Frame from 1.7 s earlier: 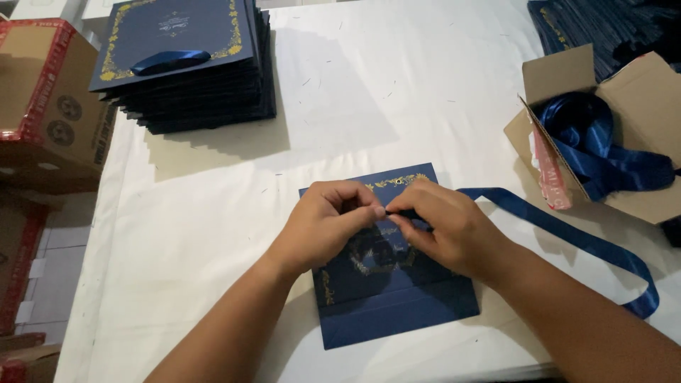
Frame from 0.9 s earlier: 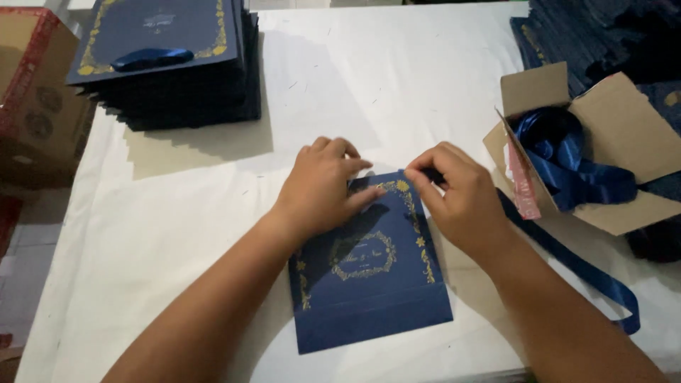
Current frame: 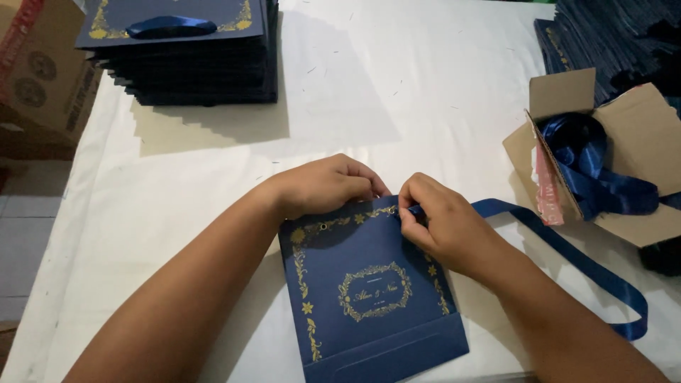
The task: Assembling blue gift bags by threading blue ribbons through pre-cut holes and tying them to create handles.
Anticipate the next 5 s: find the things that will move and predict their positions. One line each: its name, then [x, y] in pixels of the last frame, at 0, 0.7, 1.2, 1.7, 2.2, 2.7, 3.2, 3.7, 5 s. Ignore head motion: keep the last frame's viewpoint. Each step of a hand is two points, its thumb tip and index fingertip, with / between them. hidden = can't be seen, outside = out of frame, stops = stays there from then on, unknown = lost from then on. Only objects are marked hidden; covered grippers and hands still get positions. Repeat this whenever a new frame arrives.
navy gift bag with gold floral print: [375, 289] [377, 299] [378, 306] [380, 307] [378, 297] [381, 298] [381, 308] [384, 293] [409, 285]
blue satin ribbon strip: [569, 251] [565, 248] [567, 250] [567, 250] [522, 245] [417, 208] [345, 153] [312, 157] [400, 197]
left hand: [373, 192]/[387, 203] [380, 211]/[391, 213] [389, 220]/[395, 218] [388, 222]/[394, 220] [341, 144]/[342, 129] [421, 219]/[410, 197] [336, 96]/[345, 96] [231, 82]/[240, 81] [370, 204]/[367, 191]
right hand: [400, 208]/[409, 214] [397, 215]/[404, 221] [397, 226]/[403, 229] [393, 225]/[404, 224] [388, 236]/[388, 193] [438, 202]/[437, 195] [436, 206]/[435, 194] [385, 246]/[386, 179] [445, 186]/[427, 186]

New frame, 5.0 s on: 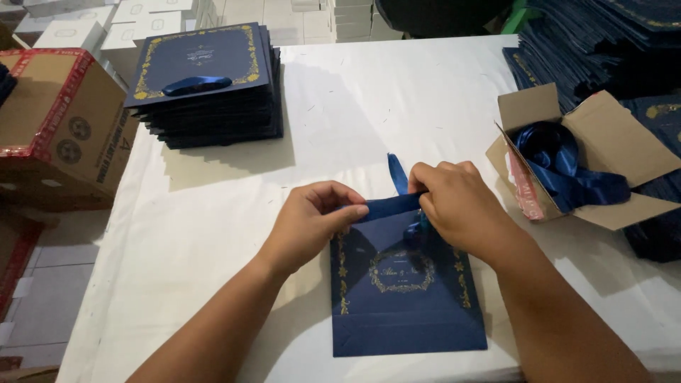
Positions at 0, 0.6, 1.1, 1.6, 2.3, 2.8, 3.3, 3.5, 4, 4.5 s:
blue satin ribbon strip: [394, 205] [425, 186] [424, 192] [402, 203] [431, 188] stops
left hand: [367, 212]/[364, 201] [370, 220]/[359, 170] [367, 200]/[355, 167] [362, 200]/[363, 195] [361, 197]/[364, 190] [361, 200]/[364, 194] [360, 206]/[364, 199] [353, 206]/[361, 202] [348, 202]/[360, 204] [354, 210]/[363, 211]
right hand: [433, 193]/[417, 195] [368, 230]/[347, 197] [364, 210]/[359, 194] [370, 201]/[366, 188] [375, 194]/[366, 202] [374, 199]/[367, 201] [375, 201]/[367, 202] [374, 200]/[364, 201] [367, 208]/[359, 208] [369, 208]/[362, 211]

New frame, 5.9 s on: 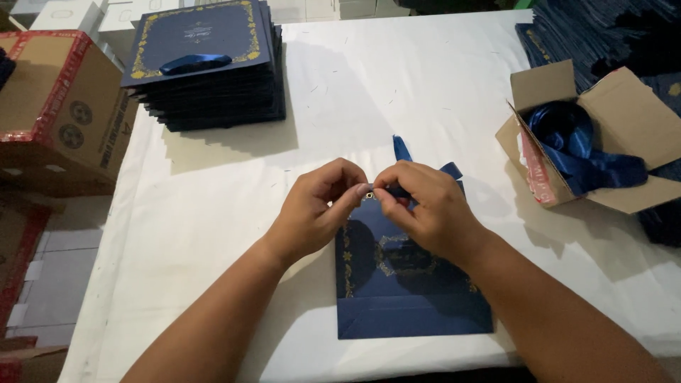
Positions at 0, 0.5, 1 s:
left hand: [366, 185]/[371, 187] [368, 183]/[372, 200] [359, 174]/[364, 172]

